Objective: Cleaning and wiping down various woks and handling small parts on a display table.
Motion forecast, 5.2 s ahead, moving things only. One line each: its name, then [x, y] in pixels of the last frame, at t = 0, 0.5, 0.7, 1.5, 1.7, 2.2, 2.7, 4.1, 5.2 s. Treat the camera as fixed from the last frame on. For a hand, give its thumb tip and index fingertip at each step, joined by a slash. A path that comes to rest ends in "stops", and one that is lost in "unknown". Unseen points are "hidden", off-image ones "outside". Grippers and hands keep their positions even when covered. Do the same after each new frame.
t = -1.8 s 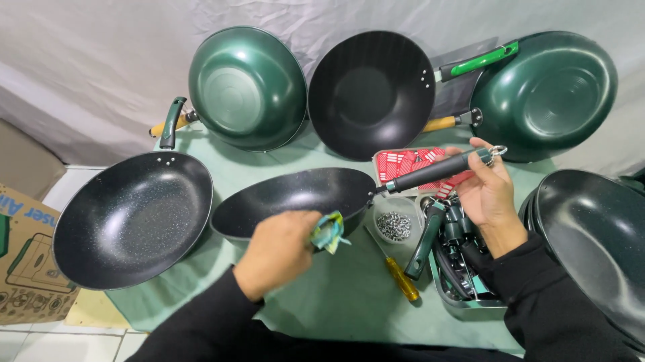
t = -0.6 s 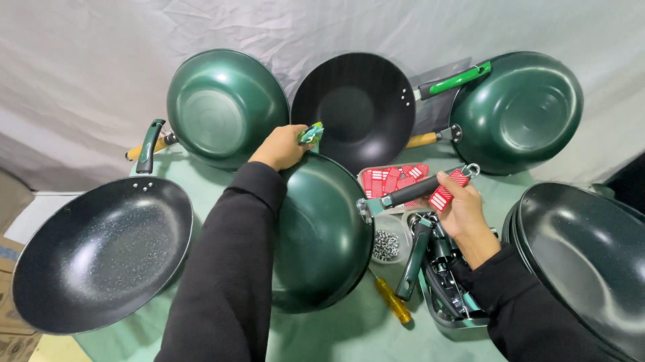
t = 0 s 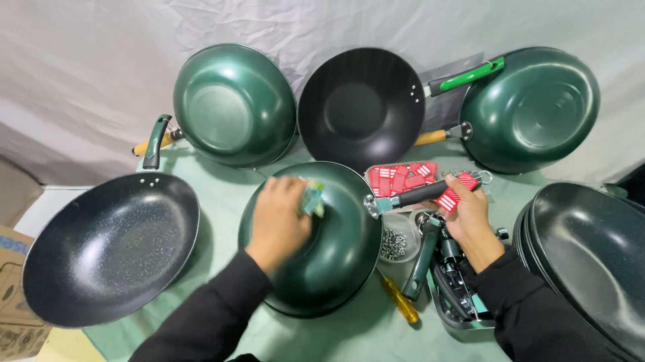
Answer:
green, yellow and blue cloth: [312, 198] [288, 181] [277, 197] [341, 187] [323, 169] [252, 220] [319, 238] [266, 270] [278, 184]
left hand: [303, 215]/[306, 189] [306, 189]/[301, 169] [285, 207]/[280, 185] [356, 216]/[362, 188] [330, 177]/[329, 160] [259, 226]/[246, 208] [319, 263]/[334, 231] [267, 285]/[259, 246] [277, 188]/[277, 173]

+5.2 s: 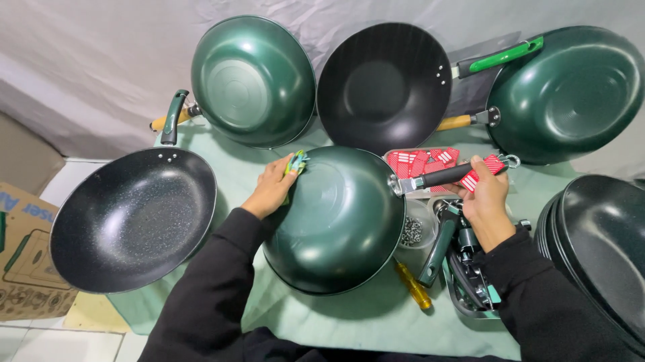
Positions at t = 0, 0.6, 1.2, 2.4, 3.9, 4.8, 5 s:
green, yellow and blue cloth: [296, 166] [270, 240] [369, 209] [269, 227] [299, 178] [353, 219] [382, 191]
left hand: [296, 170]/[295, 154] [292, 262]/[258, 221] [365, 237]/[387, 207] [283, 247]/[253, 212] [314, 194]/[297, 164] [355, 254]/[366, 219] [383, 218]/[395, 193]

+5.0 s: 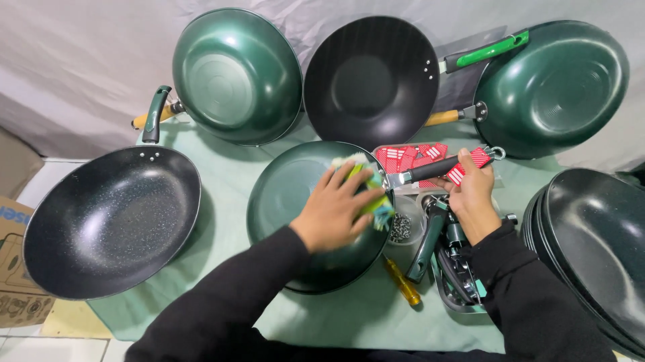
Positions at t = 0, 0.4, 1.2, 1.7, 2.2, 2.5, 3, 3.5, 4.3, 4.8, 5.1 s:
green wok with black and green handle and tag: [316, 215] [323, 222] [314, 218] [314, 218] [305, 212] [306, 211] [306, 211] [304, 209] [305, 211] [304, 211] [310, 212]
green, yellow and blue cloth: [370, 188] [343, 148] [254, 249] [299, 265] [377, 203] [386, 192] [398, 201] [396, 188] [416, 184] [464, 174] [503, 168]
left hand: [371, 216]/[383, 190] [342, 152]/[340, 142] [248, 249]/[233, 225] [288, 291]/[297, 251] [377, 213]/[379, 179] [396, 190]/[378, 164] [393, 205]/[385, 184] [390, 194]/[382, 172] [408, 191]/[409, 171] [456, 175]/[454, 155] [494, 164]/[499, 151]
right hand: [464, 151]/[468, 155] [458, 150]/[460, 152] [453, 148]/[458, 155] [454, 149]/[459, 160] [454, 152]/[462, 156] [455, 153]/[458, 155] [455, 159]/[458, 162] [467, 159]/[460, 163] [502, 160]/[458, 156] [520, 159]/[467, 155] [529, 163]/[482, 160]

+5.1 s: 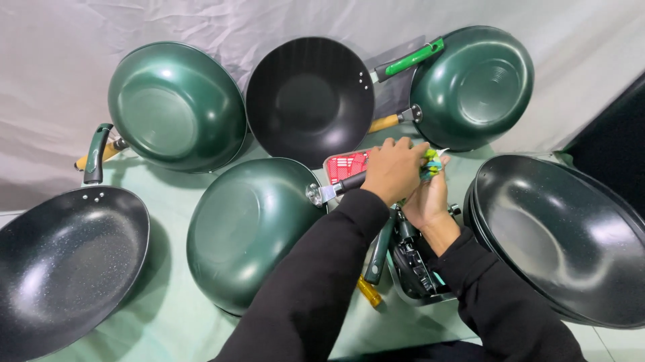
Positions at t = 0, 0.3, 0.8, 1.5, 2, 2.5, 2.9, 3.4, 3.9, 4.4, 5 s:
green, yellow and blue cloth: [430, 164] [424, 170] [367, 191] [414, 172] [344, 191] [335, 208] [323, 190] [321, 248] [312, 216] [264, 157] [195, 210]
left hand: [422, 162]/[425, 149] [413, 168]/[422, 153] [346, 194]/[358, 176] [404, 169]/[416, 157] [334, 186]/[334, 184] [334, 221]/[330, 197] [324, 201]/[317, 183] [316, 271]/[321, 243] [311, 225]/[309, 207] [263, 159]/[260, 149] [195, 212]/[188, 205]
right hand: [449, 157]/[410, 159] [450, 160]/[407, 157] [447, 160]/[397, 163] [437, 155]/[400, 156] [394, 169]/[397, 169] [396, 168]/[397, 170] [395, 168]/[397, 170] [394, 167]/[396, 171] [389, 159]/[392, 157] stops

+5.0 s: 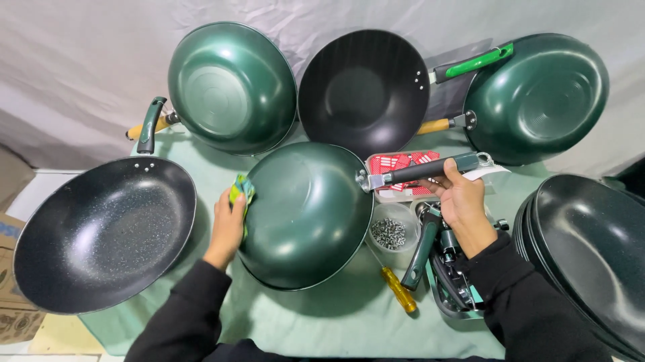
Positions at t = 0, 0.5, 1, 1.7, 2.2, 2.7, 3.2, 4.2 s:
green wok with black and green handle and tag: [304, 215] [304, 215] [304, 212] [302, 210] [301, 210] [304, 215] [305, 216] [311, 232]
green, yellow and blue cloth: [242, 192] [261, 262] [340, 230] [382, 180] [385, 208] [359, 170] [360, 178] [284, 153]
left hand: [243, 194]/[235, 186] [271, 289]/[260, 256] [340, 250]/[350, 217] [376, 192]/[376, 175] [377, 214]/[383, 199] [352, 179]/[354, 162] [356, 195]/[353, 168] [287, 154]/[286, 155]

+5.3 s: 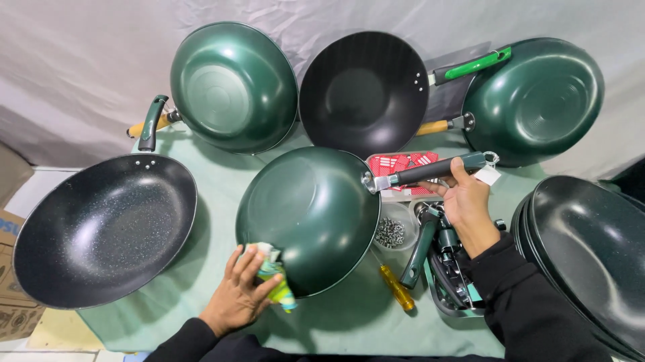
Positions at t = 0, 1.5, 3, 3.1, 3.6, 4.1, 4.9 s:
green, yellow and blue cloth: [273, 275] [265, 175] [297, 180] [275, 176] [239, 189] [316, 193] [280, 156]
left hand: [275, 297]/[281, 278] [271, 181]/[256, 171] [299, 196]/[295, 168] [279, 189]/[270, 167] [246, 192]/[241, 194] [318, 214]/[311, 178] [284, 164]/[274, 155]
right hand: [454, 159]/[453, 164] [457, 155]/[464, 155] [457, 158]/[459, 159] [456, 158]/[460, 159] [457, 157]/[464, 158] [459, 156]/[466, 160] [460, 155]/[467, 153]

